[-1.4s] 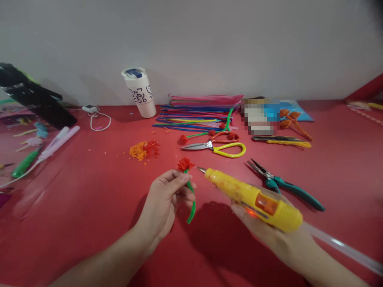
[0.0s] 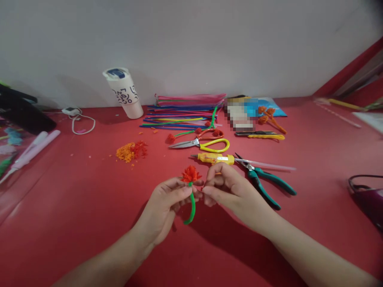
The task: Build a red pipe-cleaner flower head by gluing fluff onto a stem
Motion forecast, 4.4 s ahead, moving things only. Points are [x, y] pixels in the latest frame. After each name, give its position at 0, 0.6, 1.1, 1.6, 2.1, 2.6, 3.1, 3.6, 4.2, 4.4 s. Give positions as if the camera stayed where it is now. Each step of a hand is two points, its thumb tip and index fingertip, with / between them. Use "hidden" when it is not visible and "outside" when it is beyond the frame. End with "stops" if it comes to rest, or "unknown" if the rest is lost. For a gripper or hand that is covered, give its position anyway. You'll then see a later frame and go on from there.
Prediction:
red pipe-cleaner flower with green stem: [191, 177] [182, 170] [191, 176] [195, 182] [196, 183] [196, 182] [195, 190] [195, 191] [195, 191] [193, 188]
left hand: [193, 188]/[194, 189] [186, 183]/[184, 186] [191, 187]/[189, 190] [195, 190]/[190, 195] [197, 192]/[191, 200] [192, 195]/[193, 200] [184, 193]/[194, 195] [183, 195]/[195, 193] [181, 193]/[193, 194] [180, 191]/[192, 193]
right hand: [204, 186]/[211, 184] [209, 187]/[205, 184] [211, 184]/[210, 191] [209, 190]/[208, 198] [208, 189]/[209, 198] [211, 193]/[209, 197] [204, 197]/[204, 201] [204, 197]/[204, 203] [204, 198]/[203, 202] [204, 200]/[202, 200]

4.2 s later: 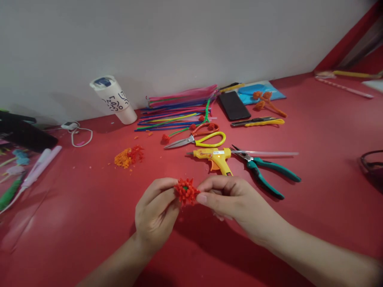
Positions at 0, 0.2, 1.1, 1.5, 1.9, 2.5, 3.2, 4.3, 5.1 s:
red pipe-cleaner flower with green stem: [187, 191] [184, 189] [188, 192] [189, 191] [192, 190] [187, 185] [191, 186] [181, 180] [192, 188]
left hand: [175, 194]/[185, 195] [174, 193]/[184, 193] [175, 193]/[184, 192] [177, 191]/[186, 192] [186, 198]/[181, 175] [184, 189]/[179, 175] [189, 193]/[184, 181] [176, 183]/[175, 171] [188, 194]/[188, 181]
right hand: [194, 198]/[196, 202] [193, 201]/[194, 199] [193, 201]/[196, 199] [193, 201]/[195, 196] [198, 199]/[195, 194] [200, 181]/[203, 191] [199, 183]/[202, 190] [205, 172]/[210, 185] [207, 185]/[205, 192]

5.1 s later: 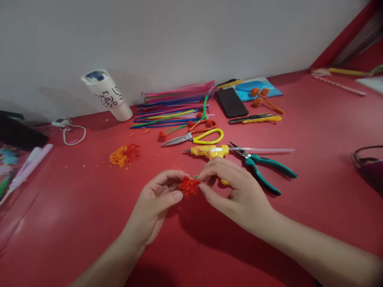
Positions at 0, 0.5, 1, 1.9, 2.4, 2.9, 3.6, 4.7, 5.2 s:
red pipe-cleaner flower with green stem: [189, 186] [189, 185] [190, 185] [194, 192] stops
left hand: [185, 192]/[186, 179] [185, 190]/[183, 180] [187, 193]/[183, 183] [190, 198]/[189, 188] [189, 196]/[186, 186] [189, 196]/[186, 185] [190, 196]/[186, 183] [191, 198]/[189, 180] [191, 198]/[188, 179]

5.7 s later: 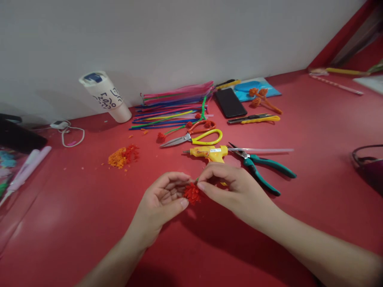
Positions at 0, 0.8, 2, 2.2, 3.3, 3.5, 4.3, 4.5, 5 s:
red pipe-cleaner flower with green stem: [192, 193] [190, 185] [191, 185] [190, 185] [196, 204] [196, 203] [196, 204] [194, 203] [187, 182]
left hand: [190, 200]/[186, 179] [187, 192]/[184, 176] [187, 194]/[181, 178] [185, 194]/[181, 178] [179, 213]/[193, 207] [178, 212]/[191, 207] [178, 213]/[196, 205] [177, 211]/[196, 202] [185, 190]/[183, 173]
right hand: [202, 184]/[205, 193] [203, 181]/[205, 191] [204, 184]/[203, 190] [205, 181]/[203, 188] [211, 195]/[201, 204] [211, 195]/[203, 205] [207, 185]/[204, 198] [210, 185]/[201, 196] [200, 180]/[196, 182]

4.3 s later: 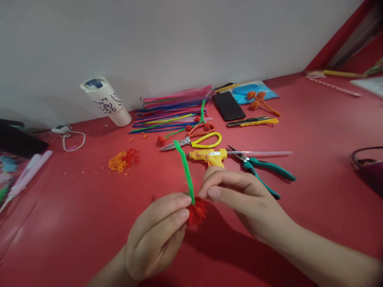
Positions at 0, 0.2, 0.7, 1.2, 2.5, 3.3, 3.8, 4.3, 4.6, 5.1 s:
red pipe-cleaner flower with green stem: [195, 210] [193, 208] [186, 186] [187, 188] [188, 199] [188, 199] [185, 198] [181, 182] stops
left hand: [177, 218]/[194, 210] [176, 217]/[194, 208] [184, 194]/[182, 178] [188, 199]/[184, 181] [183, 191]/[191, 193] [185, 190]/[189, 199] [183, 189]/[185, 197] [176, 182]/[174, 181] [178, 184]/[175, 183] [179, 184]/[174, 183]
right hand: [205, 190]/[203, 203] [208, 190]/[200, 201] [200, 185]/[195, 187] [197, 187]/[197, 193] [202, 193]/[196, 197] [199, 195]/[195, 199] [198, 192]/[194, 197] [191, 195]/[193, 192] [190, 188]/[191, 190] [191, 185]/[192, 191]

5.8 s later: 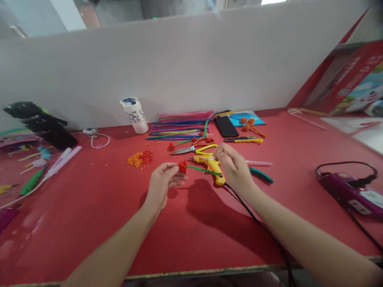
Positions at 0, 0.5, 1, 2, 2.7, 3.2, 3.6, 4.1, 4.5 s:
red pipe-cleaner flower with green stem: [184, 167] [170, 155] [168, 170] [209, 276] hidden hidden outside [193, 206] [193, 181]
left hand: [180, 166]/[177, 167] [166, 156]/[165, 156] [159, 179]/[161, 173] unknown
right hand: [223, 152]/[220, 163] [196, 161]/[194, 153] [181, 188]/[181, 177] outside unknown

